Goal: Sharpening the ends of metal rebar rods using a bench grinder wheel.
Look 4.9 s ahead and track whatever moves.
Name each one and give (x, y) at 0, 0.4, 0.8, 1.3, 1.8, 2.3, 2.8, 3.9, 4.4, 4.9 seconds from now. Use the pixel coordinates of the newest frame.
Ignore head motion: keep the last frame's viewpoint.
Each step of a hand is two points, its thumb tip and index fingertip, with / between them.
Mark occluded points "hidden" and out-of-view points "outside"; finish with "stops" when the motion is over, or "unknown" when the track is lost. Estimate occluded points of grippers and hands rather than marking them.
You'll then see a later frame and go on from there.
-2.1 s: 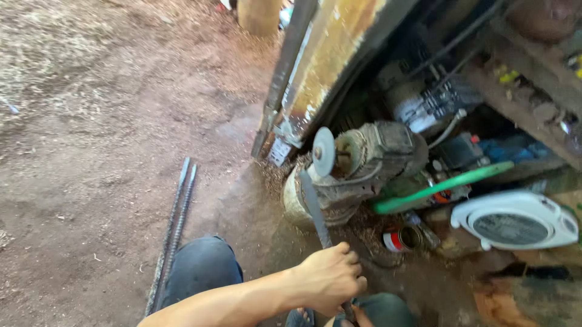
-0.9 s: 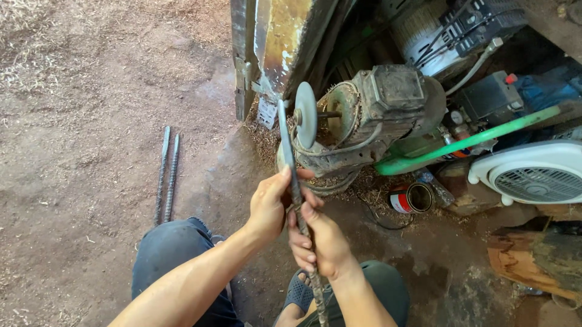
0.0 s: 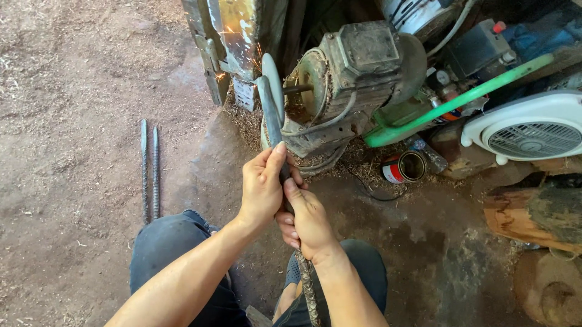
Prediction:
rebar rod with flattened chisel tip: (290, 200) (288, 200) (288, 199) (288, 203) (290, 204) (289, 202) (286, 202) (234, 218) (226, 216) (268, 206)
left hand: (283, 146)/(293, 163) (279, 146)/(290, 166) (280, 146)/(291, 167) (280, 152)/(290, 173) (282, 156)/(292, 177) (280, 151)/(291, 173) (278, 149)/(290, 170) (210, 171)/(234, 184) (200, 168)/(224, 179) (244, 156)/(270, 177)
right hand: (292, 180)/(287, 208) (292, 180)/(285, 208) (293, 181)/(287, 211) (293, 187)/(287, 216) (296, 190)/(287, 217) (295, 187)/(287, 216) (293, 185)/(284, 214) (236, 200)/(236, 231) (227, 198)/(229, 232) (272, 190)/(268, 212)

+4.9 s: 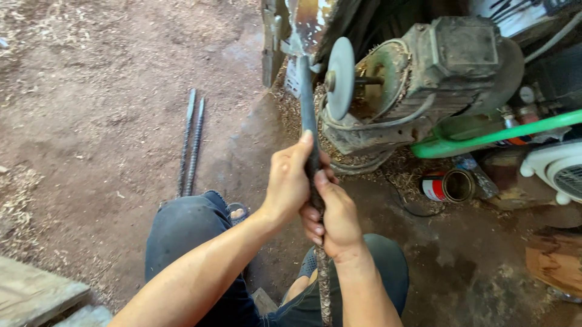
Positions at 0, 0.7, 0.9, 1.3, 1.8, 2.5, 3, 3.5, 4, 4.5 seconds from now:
rebar rod with flattened chisel tip: (316, 189) (339, 192) (340, 193) (340, 194) (340, 195) (304, 191) (302, 193) (314, 197) (332, 200) (333, 199)
left hand: (302, 134)/(323, 160) (335, 141)/(347, 171) (336, 144)/(348, 173) (336, 148)/(346, 177) (336, 151)/(346, 179) (292, 142)/(314, 171) (283, 148)/(321, 166) (306, 154)/(329, 173) (330, 156)/(341, 182) (332, 157)/(339, 184)
right hand: (322, 173)/(313, 195) (350, 181)/(333, 201) (349, 184)/(332, 200) (349, 186)/(331, 205) (348, 189)/(329, 207) (314, 184)/(299, 210) (297, 200)/(291, 208) (306, 200)/(312, 206) (333, 198)/(317, 200) (337, 201)/(320, 194)

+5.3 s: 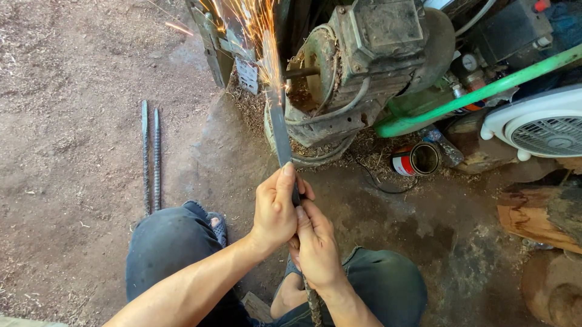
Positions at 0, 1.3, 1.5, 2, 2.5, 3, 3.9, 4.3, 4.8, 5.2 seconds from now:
rebar rod with flattened chisel tip: (296, 205) (291, 190) (290, 194) (294, 207) (294, 216) (286, 191) (293, 195) (298, 202) (297, 201) (295, 198)
left hand: (286, 167)/(300, 191) (280, 147)/(296, 174) (279, 151)/(295, 177) (284, 164)/(297, 190) (286, 177)/(300, 202) (274, 140)/(290, 166) (282, 149)/(296, 174) (288, 158)/(301, 184) (287, 159)/(300, 184) (284, 154)/(299, 180)
right hand: (301, 208)/(285, 209) (297, 191)/(279, 190) (296, 194)/(279, 193) (298, 206)/(281, 203) (300, 218)/(282, 215) (292, 183)/(273, 187) (297, 192)/(282, 197) (302, 200)/(285, 199) (301, 199)/(283, 202) (299, 196)/(281, 197)

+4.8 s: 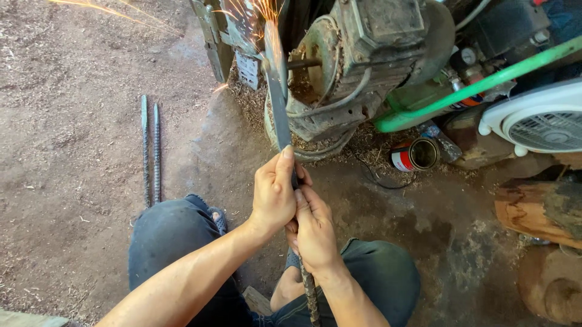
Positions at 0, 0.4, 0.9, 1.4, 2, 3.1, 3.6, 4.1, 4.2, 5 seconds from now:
rebar rod with flattened chisel tip: (296, 193) (294, 189) (293, 188) (289, 214) (218, 210) (81, 203) (111, 202) (276, 187) (294, 189) (300, 185)
left hand: (286, 150)/(299, 175) (283, 145)/(297, 171) (284, 145)/(299, 171) (277, 172)/(296, 196) (184, 166)/(223, 184) outside outside (255, 130)/(266, 145) (283, 136)/(289, 152) (303, 132)/(302, 149)
right hand: (300, 191)/(282, 194) (298, 187)/(280, 189) (299, 187)/(282, 190) (293, 214)/(279, 221) (220, 208)/(206, 214) (196, 287)/(176, 242) (233, 288)/(225, 247) (305, 250)/(289, 246) (302, 223)/(285, 223) (303, 192)/(293, 205)

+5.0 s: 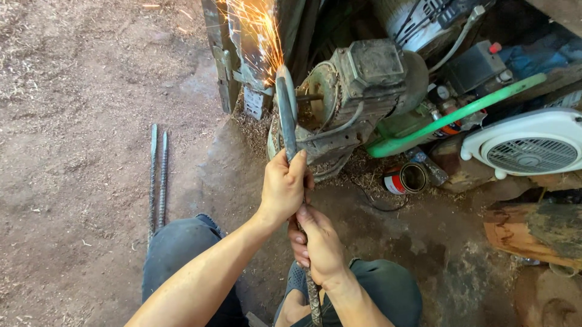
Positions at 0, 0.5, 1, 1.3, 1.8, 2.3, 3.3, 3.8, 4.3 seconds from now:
rebar rod with flattened chisel tip: (299, 200) (301, 203) (302, 209) (303, 212) (299, 207) (300, 203) (279, 219) (271, 209) (269, 204)
left hand: (304, 151)/(302, 167) (303, 154)/(303, 169) (306, 159)/(305, 175) (308, 164)/(307, 180) (302, 158)/(302, 173) (302, 155)/(302, 170) (283, 182)/(285, 192) (278, 183)/(288, 184) (276, 180)/(288, 177)
right hand: (302, 207)/(293, 220) (303, 211)/(293, 223) (305, 216)/(294, 227) (307, 220)/(294, 231) (301, 215)/(289, 225) (302, 212)/(287, 220) (283, 246)/(281, 225) (270, 248)/(280, 221) (271, 241)/(277, 216)

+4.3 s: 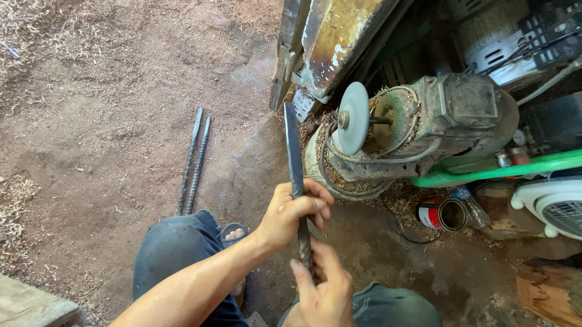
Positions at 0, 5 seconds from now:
rebar rod with flattened chisel tip: (303, 225) (183, 152)
right hand: (296, 263)/(307, 239) (312, 118)/(288, 154)

